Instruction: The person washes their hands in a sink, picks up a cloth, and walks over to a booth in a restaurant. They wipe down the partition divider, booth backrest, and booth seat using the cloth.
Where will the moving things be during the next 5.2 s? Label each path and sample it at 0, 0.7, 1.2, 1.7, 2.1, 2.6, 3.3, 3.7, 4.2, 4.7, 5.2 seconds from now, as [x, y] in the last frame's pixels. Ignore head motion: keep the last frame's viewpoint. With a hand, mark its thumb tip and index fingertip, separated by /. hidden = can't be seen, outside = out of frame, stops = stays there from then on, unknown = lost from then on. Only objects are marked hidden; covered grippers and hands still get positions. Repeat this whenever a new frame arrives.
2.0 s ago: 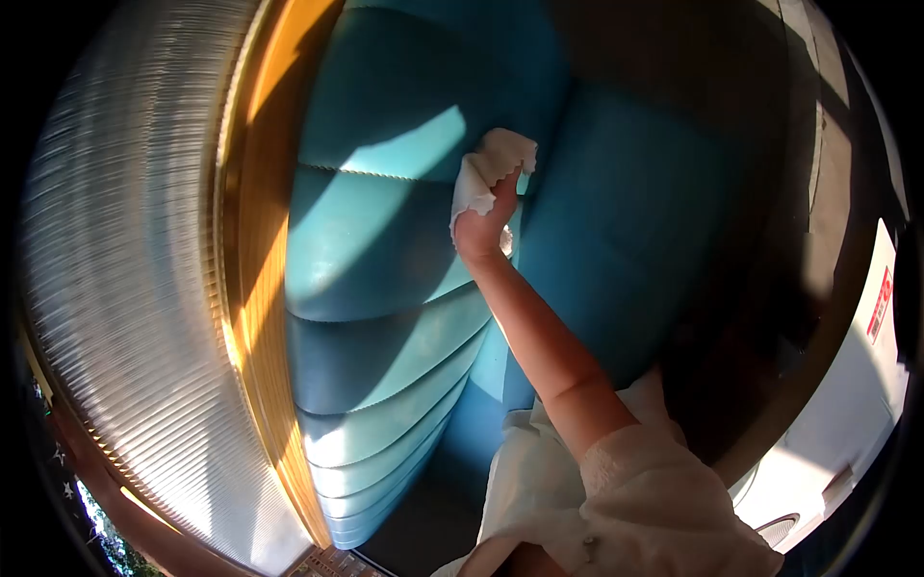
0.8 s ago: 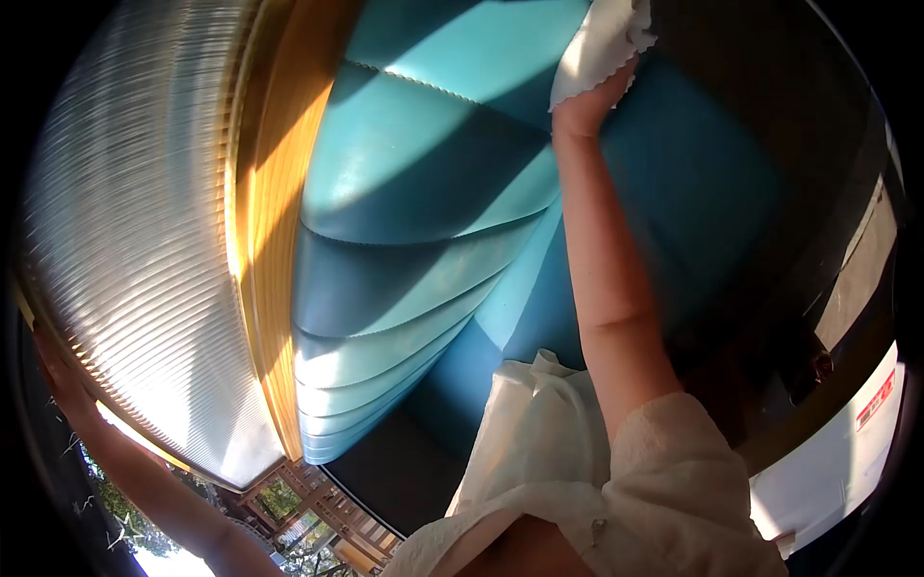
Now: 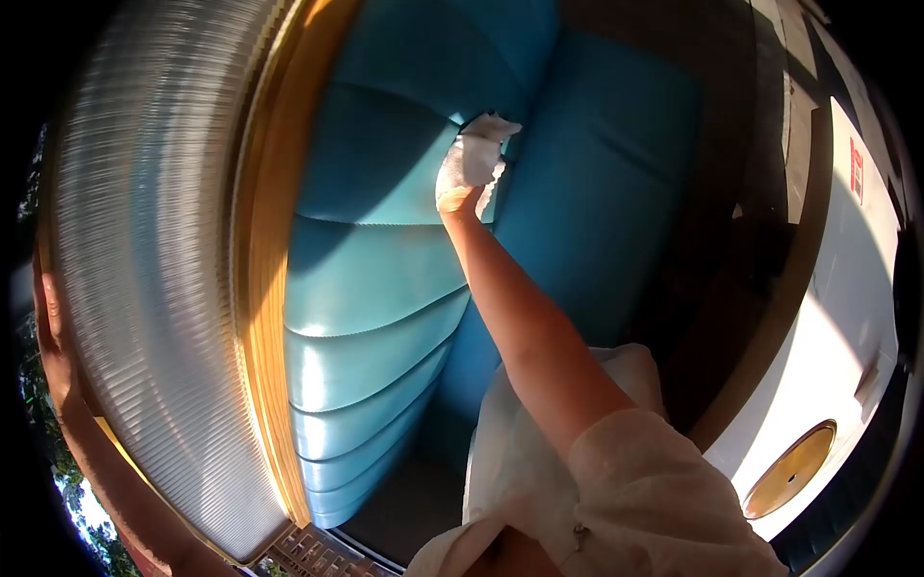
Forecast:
white cloth: [475, 159] [525, 164] [497, 172] [457, 132] [491, 162] [488, 158] [459, 152] [480, 135] [501, 153] [474, 164] [482, 151]
left hand: [47, 291]/[40, 256] [49, 347]/[42, 337] [40, 338]/[37, 325] [38, 321]/[38, 303] [36, 330]/[37, 315] [44, 306]/[38, 288] [42, 305]/[37, 297] [41, 321]/[34, 311] [33, 337]/[32, 329] unknown
right hand: [486, 149]/[497, 136] [519, 153]/[525, 158] [508, 158]/[492, 177] [442, 140]/[443, 150] [500, 138]/[496, 143] [491, 160]/[492, 158] [447, 162]/[448, 151] [474, 148]/[479, 139] [494, 165]/[500, 153] [470, 177]/[472, 159] [467, 162]/[474, 151]

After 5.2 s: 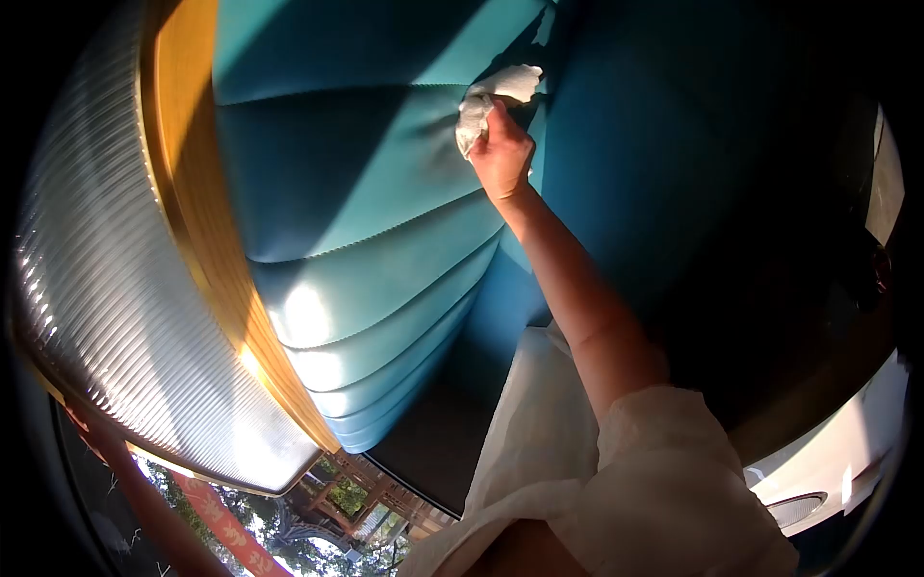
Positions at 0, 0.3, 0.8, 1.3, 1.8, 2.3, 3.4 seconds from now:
white cloth: [488, 104] [402, 115] [446, 112] [531, 105] [503, 117] [513, 125] [515, 151]
right hand: [468, 121]/[476, 106] [399, 129]/[413, 117] [426, 122]/[438, 103] [522, 103]/[529, 90] [486, 128]/[503, 111] [505, 126]/[515, 113] [501, 159]/[521, 139]

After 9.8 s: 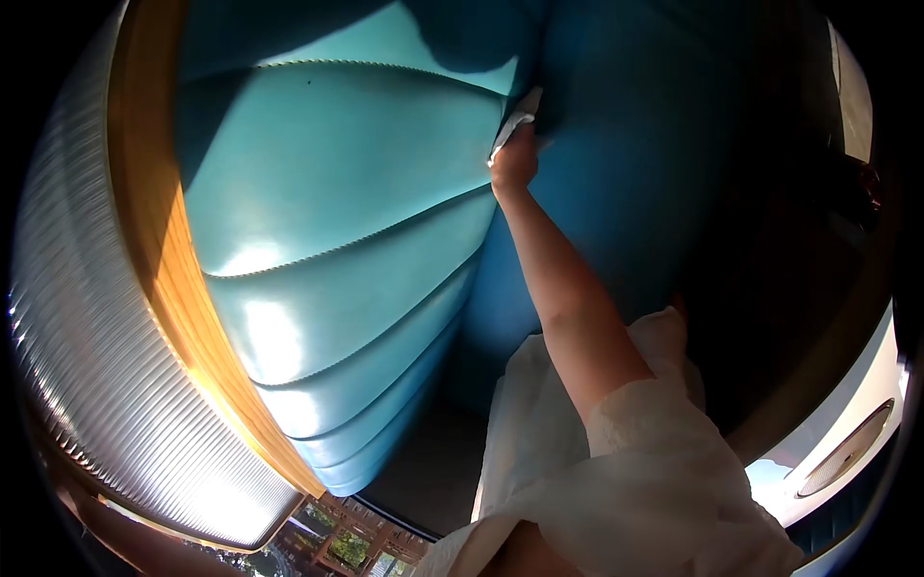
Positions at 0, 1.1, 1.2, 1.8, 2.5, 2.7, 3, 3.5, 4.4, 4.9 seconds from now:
white cloth: [517, 123] [438, 156] [413, 174] [371, 145] [525, 380] [497, 383] [510, 238] [434, 78] [454, 127] [470, 161]
right hand: [508, 126]/[515, 130] [421, 160]/[426, 155] [403, 181]/[407, 169] [359, 173]/[368, 160] [556, 358]/[511, 341] [530, 355]/[476, 332] [496, 232]/[514, 189] [413, 100]/[417, 88] [449, 103]/[461, 94] [462, 124]/[463, 121]

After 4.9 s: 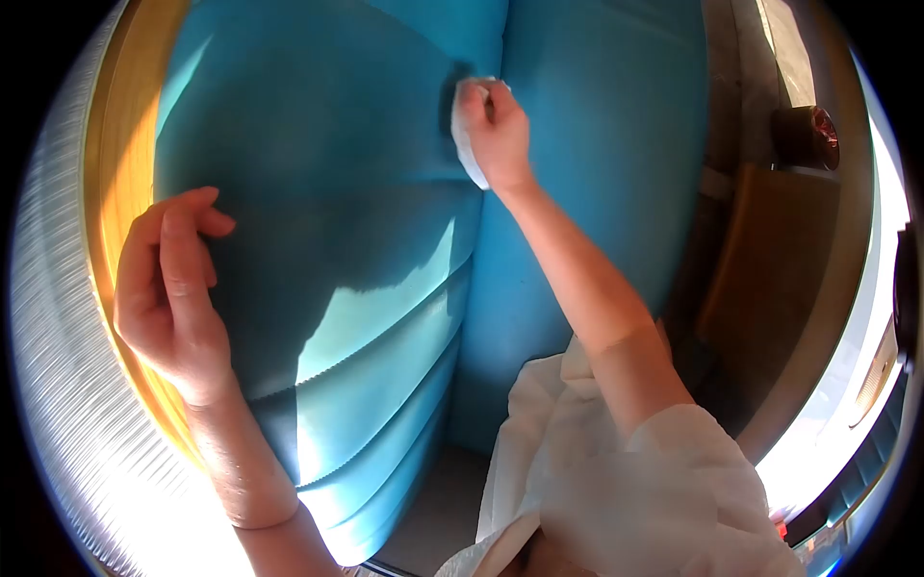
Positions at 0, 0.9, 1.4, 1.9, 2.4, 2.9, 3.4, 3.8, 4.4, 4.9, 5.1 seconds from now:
white cloth: [468, 121] [496, 132] [500, 150] [450, 1] outside [456, 19] [458, 93] [456, 148] [477, 175] [500, 191] [470, 186]
left hand: [170, 223]/[203, 192] [158, 211]/[202, 181] [156, 218]/[199, 196] [169, 169]/[207, 158] [159, 119]/[202, 110] [81, 211]/[138, 170] unknown
right hand: [460, 81]/[458, 84] [488, 114]/[489, 113] [493, 129]/[495, 127] [421, 17]/[429, 19] outside outside [397, 128]/[409, 113] [455, 143]/[467, 128] [466, 168]/[466, 168] [493, 192]/[496, 191] [436, 189]/[451, 180]

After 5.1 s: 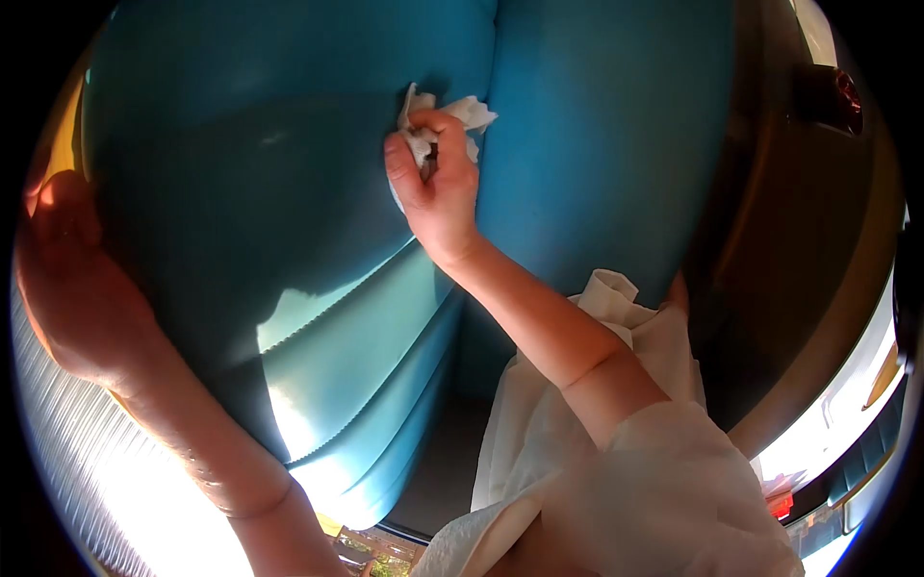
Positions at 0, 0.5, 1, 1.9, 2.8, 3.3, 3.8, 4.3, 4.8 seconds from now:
white cloth: [437, 133] [504, 90] [482, 99] [456, 160] [436, 222] [465, 227] [488, 202] [518, 201] [471, 186]
right hand: [397, 141]/[414, 128] [501, 83]/[498, 86] [478, 86]/[475, 94] [430, 180]/[443, 171] [415, 237]/[427, 225] [476, 206]/[480, 200] [474, 222]/[478, 214] [540, 170]/[560, 163] [476, 192]/[482, 169]

